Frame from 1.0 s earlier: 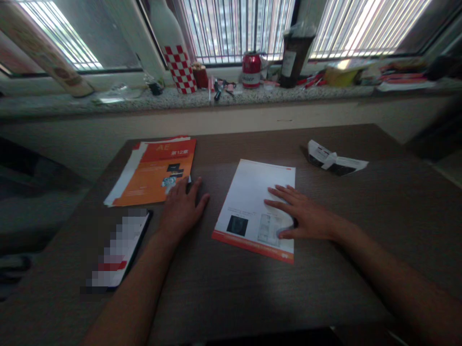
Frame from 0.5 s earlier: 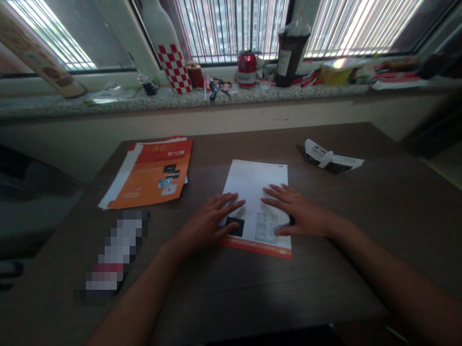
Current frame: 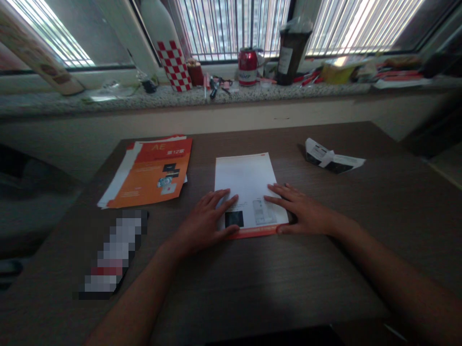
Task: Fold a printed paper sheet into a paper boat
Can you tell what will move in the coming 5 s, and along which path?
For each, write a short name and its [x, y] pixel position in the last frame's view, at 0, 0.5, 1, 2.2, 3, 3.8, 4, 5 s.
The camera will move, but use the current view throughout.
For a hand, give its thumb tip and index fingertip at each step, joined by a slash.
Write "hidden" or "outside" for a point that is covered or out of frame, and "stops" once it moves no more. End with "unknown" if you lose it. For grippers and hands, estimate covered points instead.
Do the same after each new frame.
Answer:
white printed paper sheet with red border: [249, 195] [249, 194] [250, 194] [247, 187] [253, 210] [252, 204] stops
left hand: [237, 229]/[238, 198] [234, 238]/[238, 202] [220, 213]/[231, 197] [222, 196]/[224, 196] [218, 192]/[223, 194] [236, 226]/[242, 204] [236, 226]/[242, 203] [244, 255]/[253, 225]
right hand: [279, 233]/[265, 198] [280, 221]/[269, 194] [283, 209]/[278, 198] [283, 204]/[282, 200] [285, 190]/[285, 194] [286, 198]/[280, 188] [281, 210]/[272, 195] [279, 213]/[268, 198]

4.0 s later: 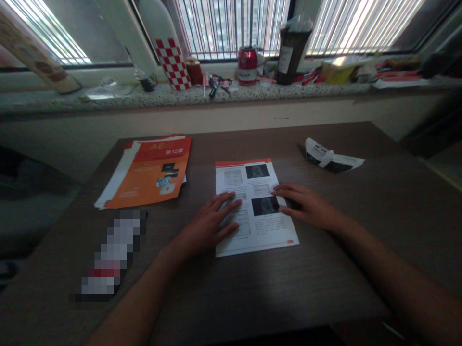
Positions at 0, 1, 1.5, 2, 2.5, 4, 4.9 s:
white printed paper sheet with red border: [252, 205] [251, 201] [246, 194] [245, 191] [247, 191] [259, 218] [261, 220]
left hand: [236, 226]/[242, 204] [244, 256]/[253, 225] [241, 238]/[248, 226] [240, 227]/[244, 222] [236, 231]/[242, 216] [235, 216]/[239, 208] [234, 211]/[235, 198]
right hand: [281, 210]/[272, 195] [278, 213]/[268, 198] [282, 227]/[268, 203] [282, 217]/[274, 215] [284, 206]/[276, 206] [278, 205]/[274, 198] [277, 203]/[272, 192]

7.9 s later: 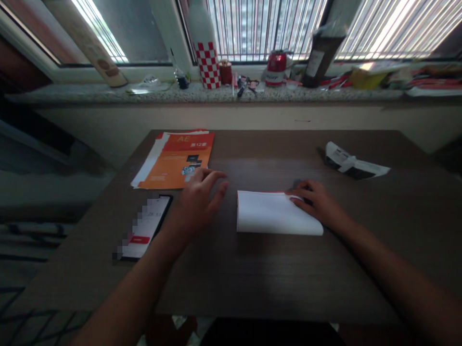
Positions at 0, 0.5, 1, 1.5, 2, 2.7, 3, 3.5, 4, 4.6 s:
left hand: [226, 183]/[227, 179] [250, 204]/[252, 192] [248, 204]/[258, 195] [252, 202]/[257, 194] stops
right hand: [294, 200]/[287, 195] [293, 199]/[288, 192] [294, 198]/[291, 193] [295, 198]/[293, 193] [296, 197]/[298, 193] stops

